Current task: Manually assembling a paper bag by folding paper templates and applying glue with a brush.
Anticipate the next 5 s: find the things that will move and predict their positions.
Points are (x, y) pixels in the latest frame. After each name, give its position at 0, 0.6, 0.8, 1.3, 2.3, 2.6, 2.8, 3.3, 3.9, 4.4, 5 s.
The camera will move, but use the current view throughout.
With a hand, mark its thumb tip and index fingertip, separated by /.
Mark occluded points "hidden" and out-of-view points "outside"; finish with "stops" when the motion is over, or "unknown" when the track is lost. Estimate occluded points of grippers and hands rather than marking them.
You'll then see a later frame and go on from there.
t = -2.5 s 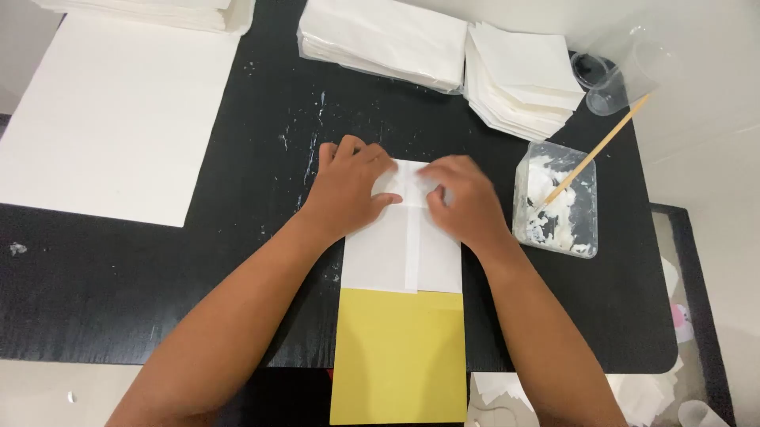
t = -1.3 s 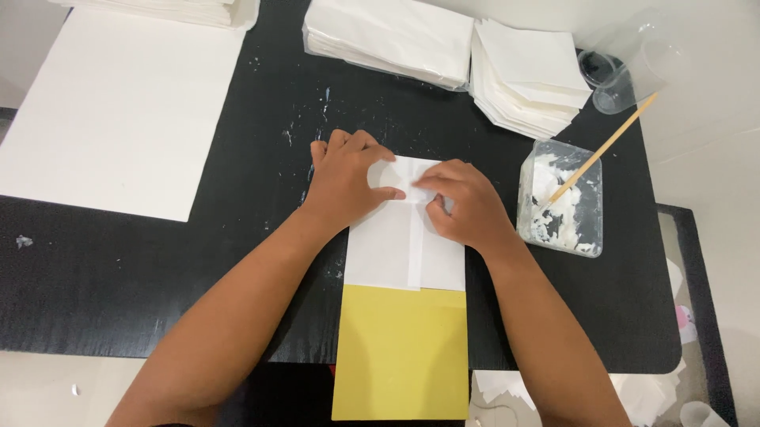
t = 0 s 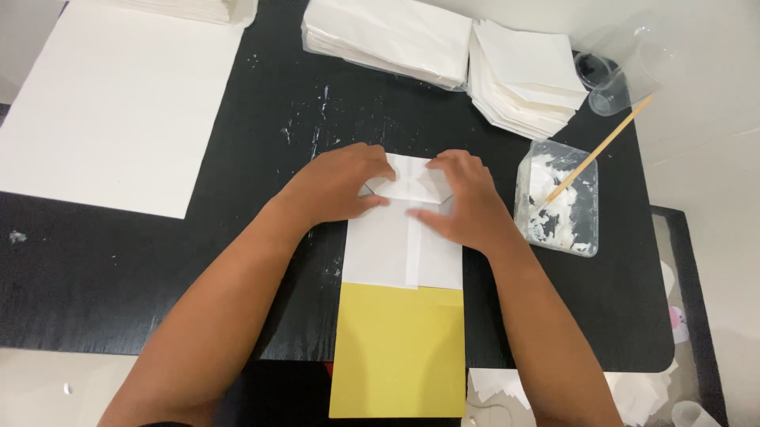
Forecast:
folded white paper bag: (403, 224) (403, 225) (397, 235) (398, 255) (448, 124) (444, 123) (447, 128) (735, 83) (610, 61) (528, 58) (521, 55)
yellow cardboard template: (399, 314) (400, 314) (389, 333) (372, 358) (313, 123) (312, 123) (315, 126) (259, 31) (334, 73) (334, 93) (353, 138)
left hand: (386, 204)/(391, 180) (389, 194)/(392, 176) (387, 171)/(394, 154) (413, 184)/(416, 163) (263, 119)/(257, 105) (250, 116)/(248, 104) (251, 119)/(253, 109) (118, 60)/(106, 27) (220, 105)/(220, 80) (223, 93)/(235, 103) (258, 140)/(243, 100)
right hand: (417, 214)/(426, 170) (424, 205)/(432, 165) (428, 193)/(437, 166) (422, 191)/(418, 181) (532, 145)/(547, 153) (523, 142)/(520, 156) (526, 138)/(523, 153) (748, 170)/(755, 181) (624, 138)/(714, 112) (559, 66)/(585, 66) (526, 68)/(556, 53)

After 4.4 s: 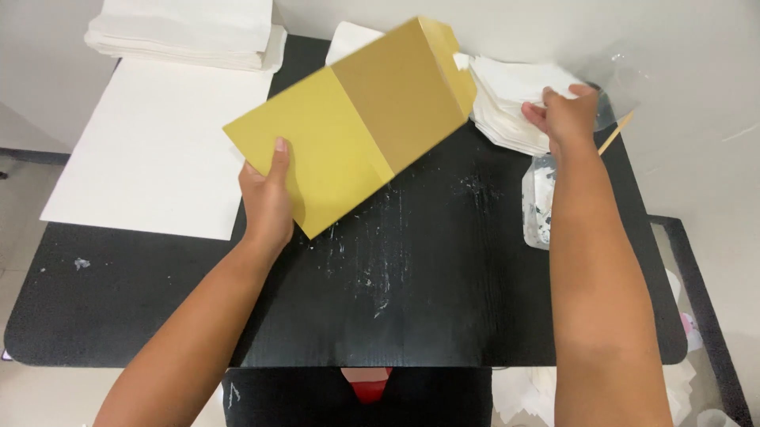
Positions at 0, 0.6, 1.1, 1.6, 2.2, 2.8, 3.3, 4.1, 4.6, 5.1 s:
yellow cardboard template: (360, 123) (378, 162) (405, 212) (406, 221) stops
white paper sheet: (157, 145) (157, 145) (157, 145) (157, 145) (131, 158) (97, 146) (51, 128) (3, 113) outside (159, 222)
left hand: (280, 127)/(284, 135) (304, 165)/(289, 132) (364, 265)/(340, 231) (222, 239)/(214, 211) (202, 218)/(209, 185) (200, 180)/(185, 155) (190, 215)/(200, 187) (140, 183)/(163, 167) (58, 195)/(82, 177) (306, 370)/(323, 355)
right hand: (551, 91)/(573, 90) (524, 94)/(548, 80) (423, 194)/(424, 173) (401, 217)/(402, 184) (401, 217)/(402, 184) (359, 200)/(356, 156) (241, 77)/(225, 66) (247, 58)/(234, 56) (206, 61)/(235, 90) (313, 228)/(323, 177)

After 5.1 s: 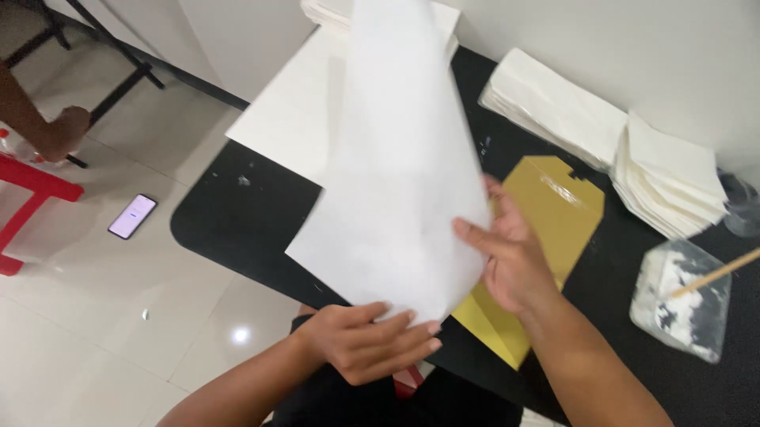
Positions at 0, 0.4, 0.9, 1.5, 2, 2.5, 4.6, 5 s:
yellow cardboard template: (544, 237) (544, 237) (544, 237) (544, 237) (544, 237) (509, 261) hidden hidden
white paper sheet: (398, 178) (497, 196) (535, 214) (549, 182) (625, 222) (669, 181) (508, 218) (499, 216)
left hand: (415, 349)/(437, 342) (391, 309)/(389, 279) (502, 171)/(491, 145) (526, 155)/(482, 125) (544, 216)/(511, 214) (548, 182)/(524, 188) unknown
right hand: (457, 225)/(471, 183) (558, 251)/(599, 188) (619, 265)/(659, 191) (605, 226)/(614, 206) (754, 231)/(734, 216) (750, 232)/(739, 227) (590, 231)/(582, 209) (581, 221)/(581, 209)

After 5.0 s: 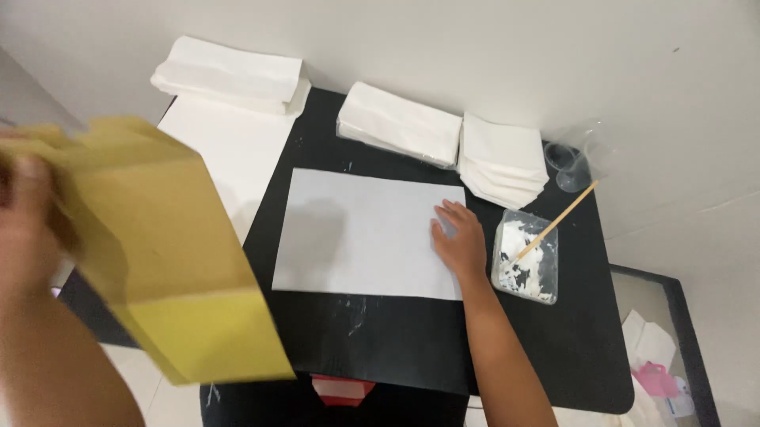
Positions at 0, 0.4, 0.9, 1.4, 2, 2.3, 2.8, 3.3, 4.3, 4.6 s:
yellow cardboard template: hidden (335, 261) (368, 263) (370, 274) (374, 273) stops

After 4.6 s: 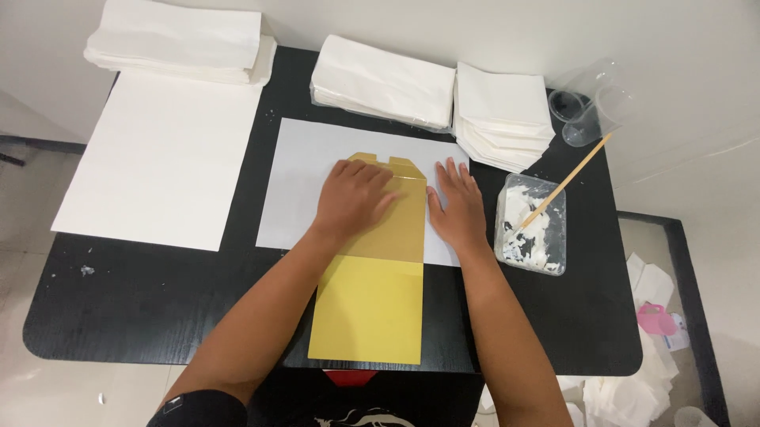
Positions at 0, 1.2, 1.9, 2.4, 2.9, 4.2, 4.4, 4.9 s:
wooden glue brush: (562, 185) (562, 185) (562, 185) (562, 185) (583, 189) (629, 189) (636, 193) (643, 189)
left hand: (393, 193)/(388, 172) (392, 202)/(386, 179) (392, 203)/(387, 180) (391, 203)/(388, 179) (394, 206)/(388, 178) (395, 213)/(390, 177) stops

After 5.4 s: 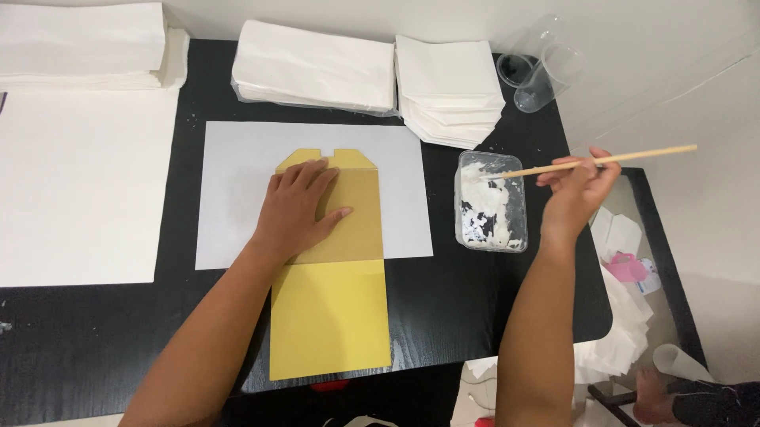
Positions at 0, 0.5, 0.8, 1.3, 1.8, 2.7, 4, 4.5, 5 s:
white paper sheet: (313, 192) (313, 192) (313, 192) (313, 192) (313, 192) (308, 194) (281, 196) (270, 194) (270, 194)
wooden glue brush: (587, 163) (578, 170) (594, 169) (605, 164) (511, 150) stops
left hand: (344, 211)/(336, 174) (344, 211)/(335, 174) (346, 210)/(335, 174) (345, 212)/(336, 175) (345, 212)/(335, 175) (344, 212)/(331, 173) (342, 212)/(327, 174) (318, 192)/(325, 171) (333, 203)/(322, 166)
right hand: (588, 163)/(590, 151) (576, 167)/(584, 158) (581, 171)/(597, 155) (570, 169)/(597, 148) (533, 165)/(559, 144) (386, 193)/(399, 165) (374, 201)/(377, 163) (332, 208)/(326, 161) (343, 227)/(338, 187)

